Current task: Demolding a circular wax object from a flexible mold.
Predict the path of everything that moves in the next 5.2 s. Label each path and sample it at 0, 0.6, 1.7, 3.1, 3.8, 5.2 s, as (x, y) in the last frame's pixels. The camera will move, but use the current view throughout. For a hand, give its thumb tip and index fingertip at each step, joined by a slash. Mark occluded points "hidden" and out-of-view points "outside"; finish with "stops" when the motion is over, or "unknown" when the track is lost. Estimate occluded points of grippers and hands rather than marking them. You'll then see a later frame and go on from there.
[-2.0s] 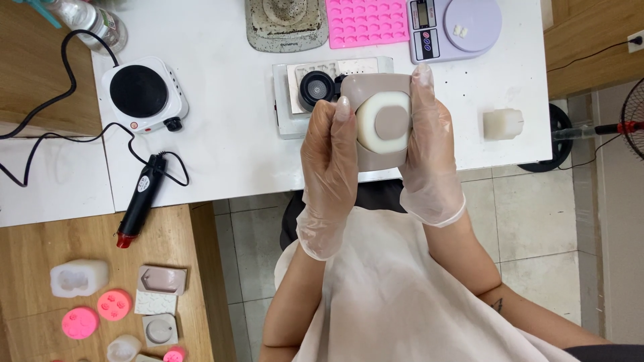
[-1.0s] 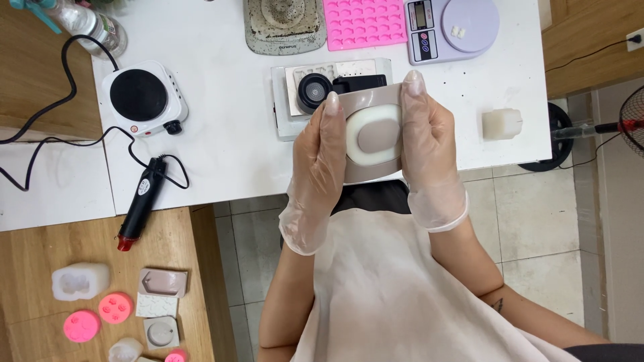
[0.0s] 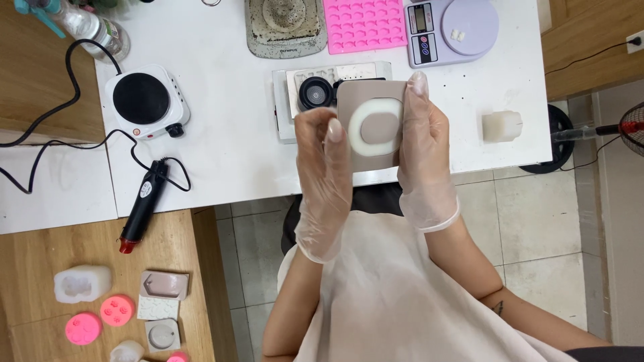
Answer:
taupe square silicone mold with white wax ring: (374, 127) (359, 129) (375, 115) (368, 128) (367, 130) (377, 123)
left hand: (334, 128)/(341, 112) (318, 118)/(345, 129) (341, 117)/(356, 120) (335, 109)/(351, 103) (325, 114)/(348, 110) (337, 116)/(353, 124)
right hand: (422, 83)/(387, 103) (370, 90)/(373, 128) (393, 80)/(382, 108) (360, 92)/(371, 114) (368, 90)/(373, 111) (385, 83)/(386, 106)

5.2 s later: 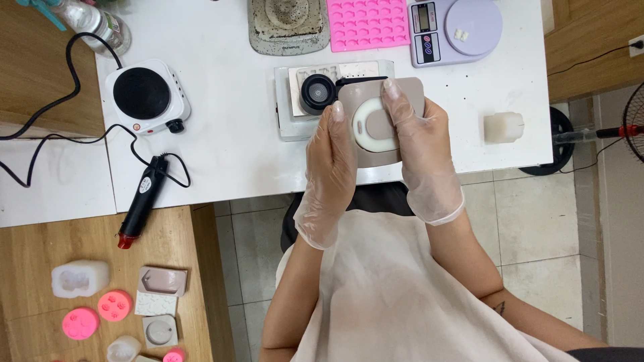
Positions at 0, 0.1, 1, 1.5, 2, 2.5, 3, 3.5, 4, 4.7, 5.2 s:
taupe square silicone mold with white wax ring: (380, 123) (380, 122) (374, 127) (373, 128) (372, 128) (373, 128) (368, 114) (360, 120) (362, 129) stops
left hand: (341, 114)/(357, 123) (340, 112)/(350, 103) (335, 114)/(349, 133) (335, 113)/(344, 139) (333, 112)/(343, 139) (336, 113)/(344, 138) (343, 127)/(346, 116) (329, 107)/(335, 95) (331, 107)/(342, 94) (347, 111)/(350, 113) (344, 109)/(350, 114)
right hand: (390, 82)/(389, 106) (386, 79)/(388, 105) (380, 84)/(383, 111) (381, 86)/(383, 111) (379, 86)/(382, 110) (381, 87)/(383, 110) (393, 90)/(375, 105) (359, 94)/(368, 124) (367, 111)/(368, 121) (356, 125)/(362, 124) (358, 121)/(360, 121)

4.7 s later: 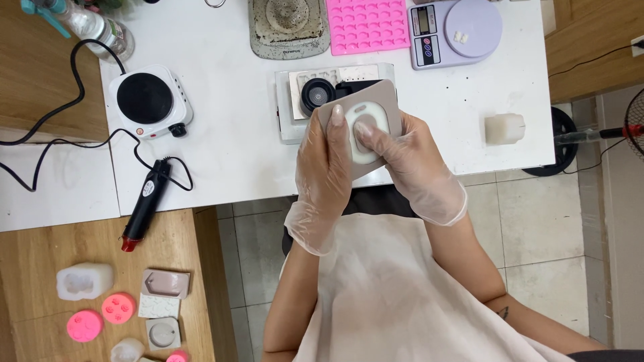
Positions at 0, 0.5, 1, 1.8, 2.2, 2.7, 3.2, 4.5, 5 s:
taupe square silicone mold with white wax ring: (362, 132) (362, 129) (357, 116) (368, 119) (378, 123) (384, 123) (385, 124) (387, 117) (404, 131)
left hand: (346, 113)/(350, 115) (343, 111)/(349, 116) (335, 110)/(335, 112) (353, 124)/(349, 117) (369, 134)/(353, 119) (375, 142)/(356, 115) (376, 143)/(359, 114) (385, 149)/(363, 117) (418, 216)/(411, 190)
right hand: (356, 126)/(362, 125) (358, 123)/(360, 123) (365, 112)/(362, 114) (378, 127)/(378, 111) (379, 136)/(387, 111) (389, 137)/(400, 106) (387, 135)/(399, 115) (410, 125)/(413, 89) (408, 128)/(402, 105)

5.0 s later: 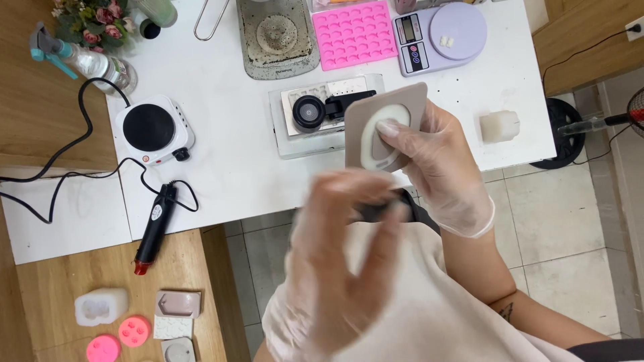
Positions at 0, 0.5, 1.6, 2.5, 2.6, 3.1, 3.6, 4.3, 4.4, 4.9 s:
taupe square silicone mold with white wax ring: (386, 133) (390, 119) (358, 125) (360, 131) (360, 131) (359, 124) (359, 115) stops
right hand: (388, 129)/(383, 108) (394, 114)/(396, 95) (350, 134)/(360, 114) (349, 136)/(361, 113) (349, 136)/(360, 113) (356, 131)/(363, 111) (366, 118)/(365, 105) (359, 116)/(364, 106) (358, 116)/(364, 109) (351, 114)/(363, 109)

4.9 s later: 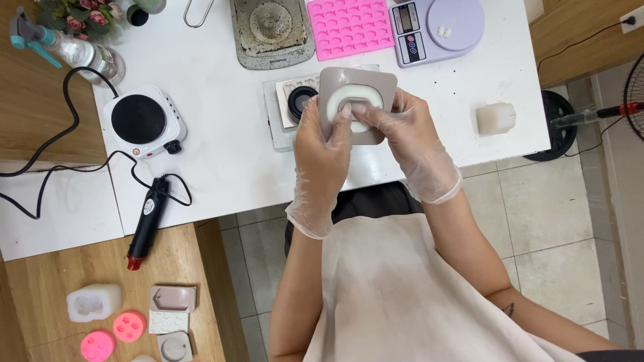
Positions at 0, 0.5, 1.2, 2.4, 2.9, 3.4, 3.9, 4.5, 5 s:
left hand: (348, 110)/(336, 95) (353, 111)/(341, 93) (351, 109)/(342, 92) (331, 118)/(335, 109) (333, 121)/(338, 108) (337, 122)/(338, 108) (350, 128)/(334, 113) (339, 122)/(326, 115) (347, 126)/(335, 107)
right hand: (350, 110)/(362, 104) (354, 111)/(367, 99) (373, 111)/(373, 98) (347, 125)/(361, 102) (354, 123)/(365, 101) (353, 124)/(363, 105) (345, 123)/(357, 99) (333, 120)/(350, 99) (352, 128)/(360, 101)

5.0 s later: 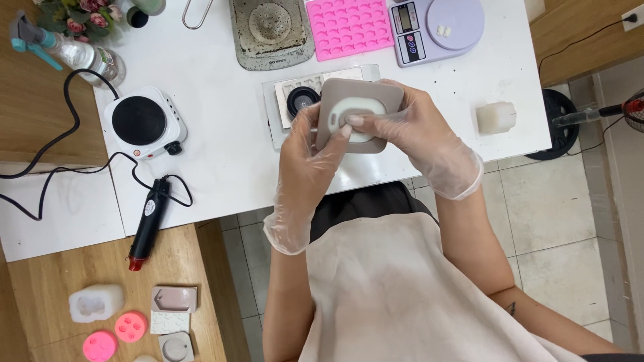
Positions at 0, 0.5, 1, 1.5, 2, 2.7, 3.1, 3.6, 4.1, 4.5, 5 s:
taupe square silicone mold with white wax ring: (358, 117) (356, 107) (350, 117) (359, 126) (358, 142) (357, 130) (349, 127) (358, 135) (351, 123) (355, 136) (356, 137)
left hand: (347, 125)/(334, 107) (354, 127)/(326, 107) (329, 114)/(325, 99) (350, 128)/(341, 113) (354, 146)/(339, 131) (348, 135)/(337, 124) (338, 130)/(333, 125) (351, 142)/(340, 136) (344, 128)/(338, 127) (367, 145)/(344, 117) (372, 142)/(348, 113)
right hand: (352, 127)/(360, 101) (361, 105)/(358, 97) (345, 124)/(356, 98) (347, 139)/(361, 113) (352, 152)/(360, 127) (352, 137)/(359, 119) (365, 129)/(360, 120) (368, 143)/(367, 120) (378, 123)/(374, 109) (395, 115)/(378, 111) (393, 124)/(377, 107)

